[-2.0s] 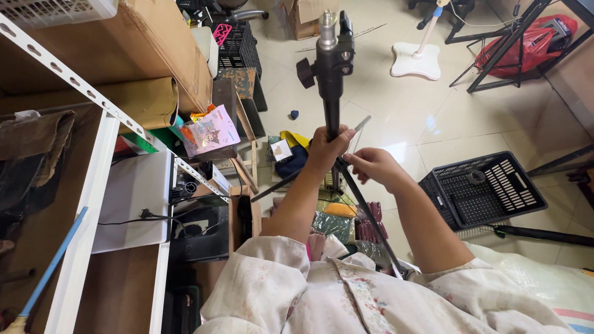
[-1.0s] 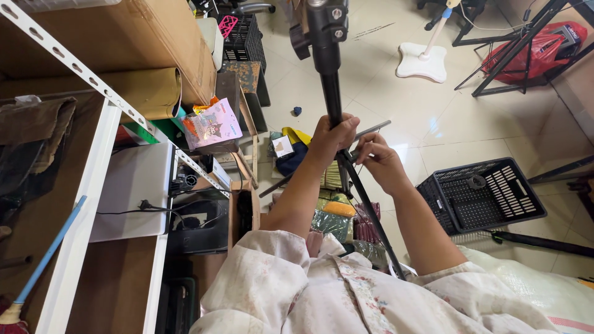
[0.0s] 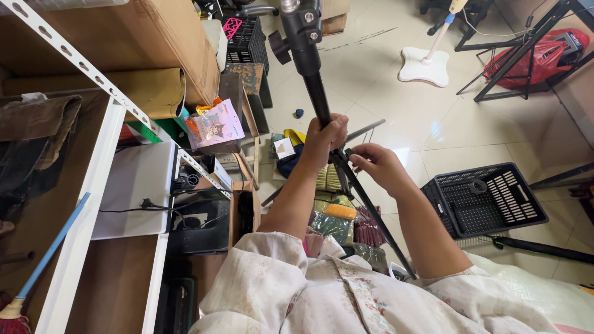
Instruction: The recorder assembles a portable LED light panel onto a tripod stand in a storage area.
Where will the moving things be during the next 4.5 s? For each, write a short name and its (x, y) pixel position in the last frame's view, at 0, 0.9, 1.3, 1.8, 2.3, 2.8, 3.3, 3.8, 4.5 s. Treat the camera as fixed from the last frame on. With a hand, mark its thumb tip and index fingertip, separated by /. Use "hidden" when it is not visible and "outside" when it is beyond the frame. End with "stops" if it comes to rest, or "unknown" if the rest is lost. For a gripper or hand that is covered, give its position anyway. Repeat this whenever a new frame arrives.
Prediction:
black folding tripod stand: (337, 153) (336, 146) (335, 139) (333, 140) (332, 135) (328, 123) (334, 109) (339, 111) (336, 107)
left hand: (344, 117)/(332, 139) (349, 107)/(352, 109) (349, 108)/(348, 110) (334, 79)/(341, 80) (332, 97)/(338, 95) (327, 101)/(333, 97) (353, 125)/(341, 98) (359, 114)/(344, 100) (340, 90)/(335, 79)
right hand: (353, 159)/(351, 154) (348, 166)/(361, 174) (346, 155)/(356, 165) (346, 161)/(357, 171) (345, 152)/(353, 166) (340, 138)/(341, 151) (355, 115)/(344, 124) (368, 116)/(352, 95) (329, 155)/(334, 124)

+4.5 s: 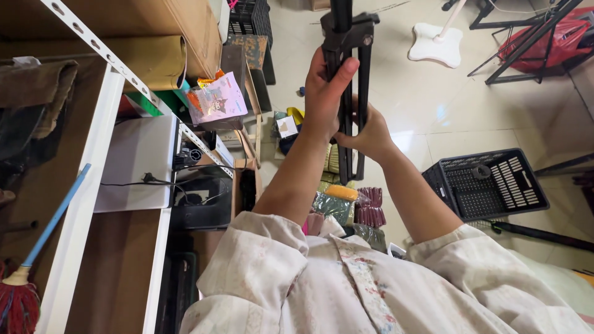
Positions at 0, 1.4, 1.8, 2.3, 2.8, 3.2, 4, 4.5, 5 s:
black folding tripod stand: (346, 83) (339, 84) (402, 87) (385, 71) outside outside outside outside outside
left hand: (353, 63)/(347, 52) (353, 114)/(337, 98) (383, 133)/(387, 100) (394, 89)/(390, 66) outside outside outside outside outside
right hand: (336, 135)/(342, 102) (312, 163)/(343, 125) (350, 144)/(380, 118) (361, 129)/(382, 108) (425, 42)/(435, 30) (444, 16)/(447, 11) outside outside outside

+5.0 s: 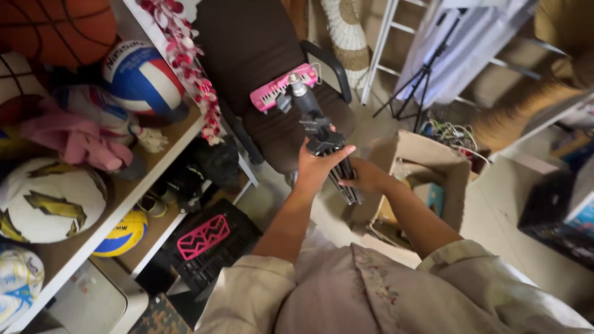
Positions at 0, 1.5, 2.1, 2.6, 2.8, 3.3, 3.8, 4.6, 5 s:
black folding tripod stand: (327, 148) (305, 4) outside (307, 6) (308, 11) (311, 40) (320, 81) (272, 157) (239, 176)
left hand: (349, 147)/(331, 128) (308, 37)/(294, 41) (318, 28)/(303, 31) (308, 32)/(297, 38) (301, 34)/(293, 40) (270, 74)/(270, 80) (313, 109)/(319, 114) (274, 202)/(274, 211) (264, 236)/(265, 247)
right hand: (340, 184)/(341, 167) (319, 95)/(307, 93) (325, 91)/(313, 87) (331, 90)/(320, 85) (328, 89)/(316, 81) (344, 87)/(338, 85) (319, 110)/(325, 116) (293, 168)/(286, 165) (270, 170)/(252, 165)

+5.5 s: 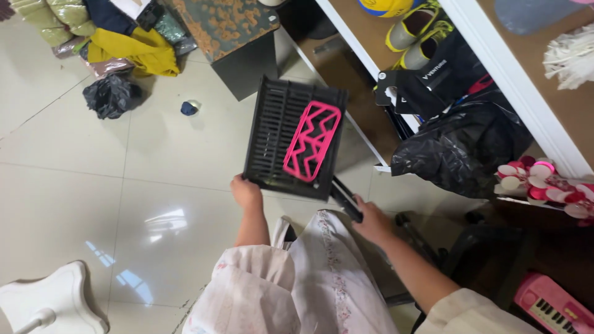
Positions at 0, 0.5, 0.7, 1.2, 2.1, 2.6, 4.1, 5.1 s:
black folding tripod stand: (342, 193) (307, 188) (320, 167) (338, 149) (366, 92) (367, 95) hidden hidden
black plastic crate with pink rack: (295, 139) (251, 155) (261, 150) (257, 147) (257, 147) (257, 147) hidden hidden
left hand: (247, 179)/(243, 175) (228, 219)/(223, 216) (239, 208)/(220, 208) (331, 156)/(322, 137) (341, 124)/(343, 110) (343, 133)/(345, 120) outside outside
right hand: (356, 223)/(355, 194) (338, 219)/(332, 191) (362, 214)/(360, 186) (383, 219)/(386, 187) (347, 146)/(353, 135) (350, 140)/(349, 132) outside outside

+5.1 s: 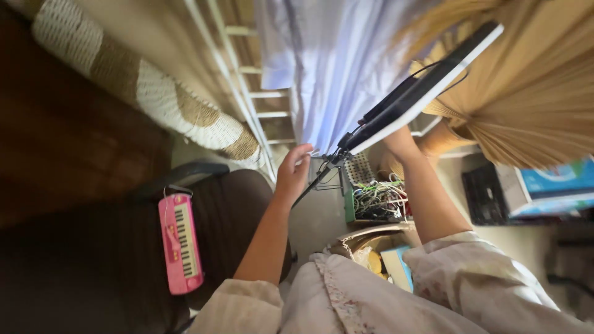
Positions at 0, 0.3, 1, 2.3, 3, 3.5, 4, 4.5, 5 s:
LED light panel on tripod: (390, 116) (478, 172) hidden outside hidden hidden hidden hidden hidden
left hand: (308, 158)/(311, 147) (377, 181)/(377, 155) outside outside unknown
right hand: (375, 127)/(371, 119) (451, 165)/(458, 156) unknown

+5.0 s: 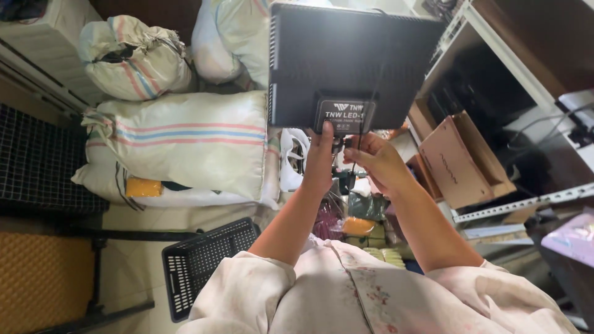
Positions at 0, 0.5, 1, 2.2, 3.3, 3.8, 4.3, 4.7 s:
LED light panel on tripod: (343, 128) (348, 101) (359, 81) (370, 79) (382, 72) (397, 65) (398, 63) (402, 58)
left hand: (323, 127)/(333, 120) (331, 98)/(341, 93) (343, 73)/(352, 73) (357, 66)/(371, 73) (351, 57)/(380, 81) (387, 57)/(404, 74) (383, 64)/(399, 68) (390, 55)/(405, 64)
right hand: (350, 151)/(350, 144) (355, 119)/(358, 116) (363, 114)/(364, 111) (372, 110)/(376, 111) (437, 70)/(439, 65) (459, 48)/(501, 35) (393, 93)/(400, 96) (403, 101)/(395, 95)

